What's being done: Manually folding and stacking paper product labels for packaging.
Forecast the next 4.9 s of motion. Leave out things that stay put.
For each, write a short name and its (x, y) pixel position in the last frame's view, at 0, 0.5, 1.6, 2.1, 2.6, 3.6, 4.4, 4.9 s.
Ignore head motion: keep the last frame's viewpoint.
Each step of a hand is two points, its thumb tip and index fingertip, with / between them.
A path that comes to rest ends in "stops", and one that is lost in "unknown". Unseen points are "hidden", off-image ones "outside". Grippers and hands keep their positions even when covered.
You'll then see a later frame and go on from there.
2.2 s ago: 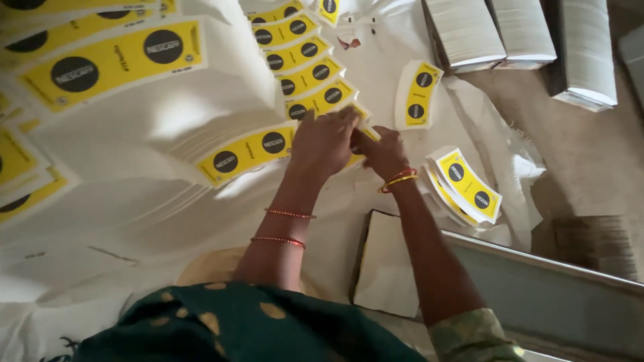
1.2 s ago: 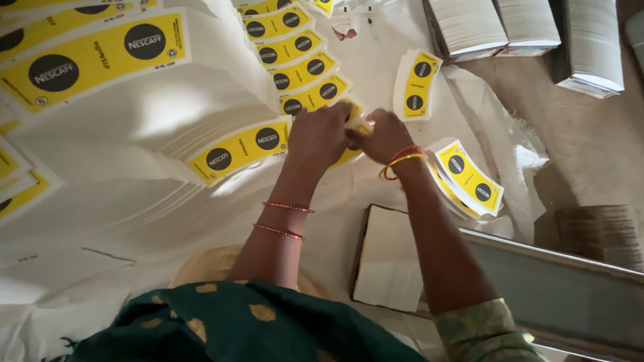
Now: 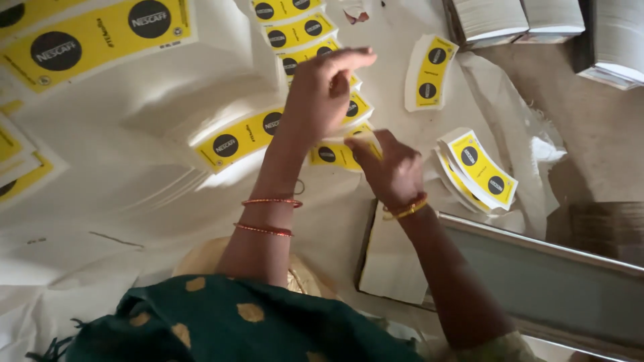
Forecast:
small stack of yellow Nescafe labels: (344, 153) (371, 175) (433, 117) (514, 41) (442, 70) (433, 67) stops
thin bunch of yellow Nescafe labels: hidden (303, 175) (365, 146) (363, 139) (371, 120) (373, 144) (435, 140) (490, 118)
left hand: (339, 78)/(365, 54) (335, 108)/(351, 94) (374, 178)/(364, 131) (352, 160)/(357, 127) (376, 142)/(368, 104) (359, 50)/(382, 64) (434, 88)/(444, 92) (360, 41)/(348, 30)
right hand: (352, 147)/(366, 140) (382, 158)/(385, 147) (444, 97)/(453, 77) (542, 42)/(532, 48) (446, 84)/(449, 87) (373, 138)/(362, 131) (455, 165)/(450, 147) (509, 131)/(503, 126)

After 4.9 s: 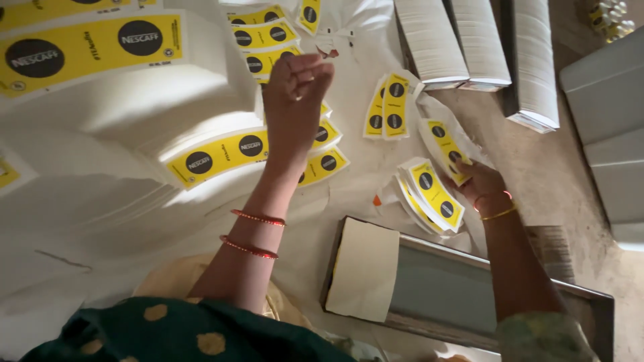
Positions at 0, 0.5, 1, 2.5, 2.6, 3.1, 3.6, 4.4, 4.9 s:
thick stack of yellow Nescafe labels: (318, 168) (318, 168) (310, 167) (330, 153) (330, 155) (361, 184) (489, 171) (616, 312) outside
left hand: (331, 74)/(320, 63) (298, 51)/(289, 41) (328, 80)/(319, 64) (335, 128)/(320, 115) (334, 127)/(319, 116) (323, 119)/(308, 117) (380, 174)/(382, 111) (430, 311)/(426, 260) outside
right hand: (463, 159)/(458, 155) (398, 137)/(394, 130) (334, 156)/(337, 147) (314, 155)/(326, 146) (313, 154)/(327, 147) (351, 178)/(373, 172) (494, 157)/(495, 161) (584, 247)/(571, 246) outside

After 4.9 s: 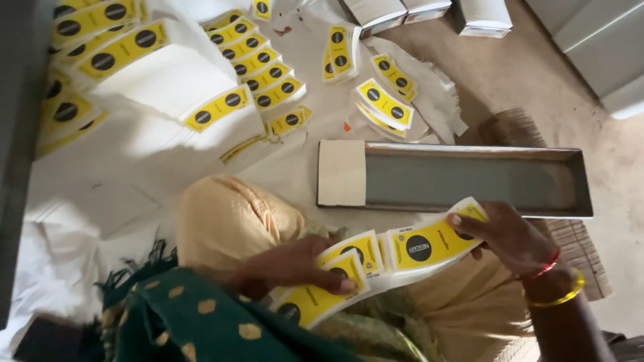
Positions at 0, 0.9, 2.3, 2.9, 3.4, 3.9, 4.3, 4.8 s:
thick stack of yellow Nescafe labels: (433, 244) (269, 203) (177, 198) (207, 199) (216, 221) (211, 214) (217, 244) (188, 228)
few loose yellow Nescafe labels: (289, 122) (289, 122) (284, 125) (294, 154) (225, 218) (237, 219) (191, 170) (188, 242)
left hand: (348, 282)/(351, 273) (277, 223)/(253, 182) (190, 216)/(192, 200) (203, 210)/(216, 201) (218, 220)/(237, 197) (229, 232)/(242, 207) (232, 249)/(245, 220) (202, 228)/(210, 221)
right hand: (454, 212)/(454, 219) (367, 222)/(386, 194) (296, 131)/(296, 111) (309, 125)/(301, 112) (207, 190)/(193, 169) (215, 144)/(205, 110) (227, 114)/(210, 100) (251, 231)/(258, 200)

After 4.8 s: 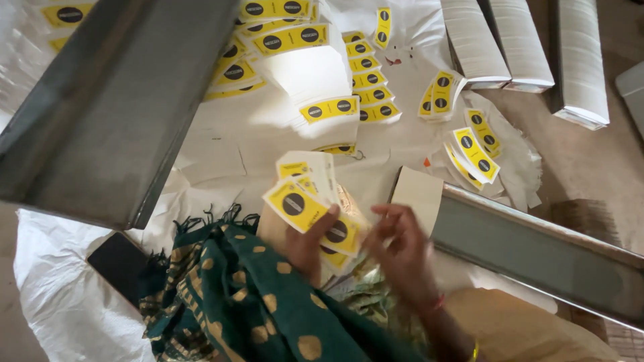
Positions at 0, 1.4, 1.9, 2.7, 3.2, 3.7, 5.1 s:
thick stack of yellow Nescafe labels: (314, 206) (291, 203) (313, 191) (321, 202) (326, 206) (331, 212) (318, 196)
few loose yellow Nescafe labels: (314, 217) (292, 214) (314, 199) hidden hidden hidden hidden
curved yellow Nescafe label: (336, 150) (338, 145) (429, 159) hidden hidden hidden hidden
left hand: (330, 210)/(329, 207) (304, 174)/(309, 175) (311, 185)/(321, 184) (306, 217)/(305, 182) (316, 222)/(294, 186) (305, 225)/(310, 188) (308, 213)/(309, 182)
right hand: (367, 227)/(379, 203) (357, 151)/(361, 152) (458, 149)/(458, 148) (346, 217)/(339, 177) (349, 216)/(348, 180) (350, 219)/(336, 189) (320, 215)/(320, 180)

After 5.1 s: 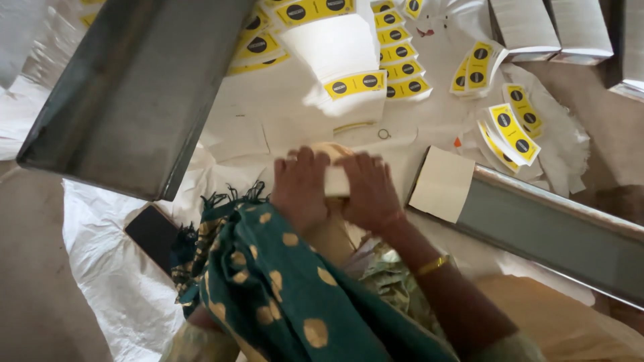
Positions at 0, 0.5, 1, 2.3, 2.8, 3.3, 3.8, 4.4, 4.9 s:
thick stack of yellow Nescafe labels: (335, 181) (334, 183) (331, 187) (315, 188) (339, 200) (328, 195) (339, 196) (483, 144) (487, 203)
left hand: (325, 198)/(326, 167) (321, 196)/(324, 169) (320, 199)/(319, 176) (329, 204)/(313, 176) (328, 212)/(332, 183) (307, 216)/(304, 182) (312, 210)/(307, 175) (423, 271)/(443, 227) (422, 177)/(428, 171)
right hand: (337, 201)/(337, 165) (341, 202)/(338, 167) (347, 199)/(331, 158) (307, 228)/(318, 161) (345, 216)/(339, 184) (352, 212)/(345, 179) (355, 211)/(359, 181) (474, 163)/(487, 170) (482, 208)/(506, 213)

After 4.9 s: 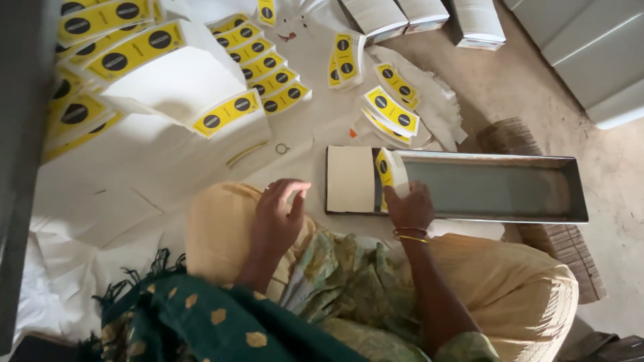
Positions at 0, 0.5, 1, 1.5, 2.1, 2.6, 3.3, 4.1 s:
thick stack of yellow Nescafe labels: (392, 179) (379, 181) (381, 178) (384, 188) stops
left hand: (302, 192)/(306, 184) (306, 198)/(311, 190) (273, 145)/(277, 140) (156, 13)/(156, 9) (158, 8)/(151, 9) (189, 17)/(188, 7) (280, 86)/(274, 72) (269, 79)/(269, 72)
right hand: (387, 188)/(410, 184) (370, 188)/(391, 184) (363, 182)/(381, 156) (329, 133)/(336, 117) (294, 81)/(296, 84) (272, 84)/(284, 96) (282, 92)/(290, 87) (300, 105)/(309, 103)

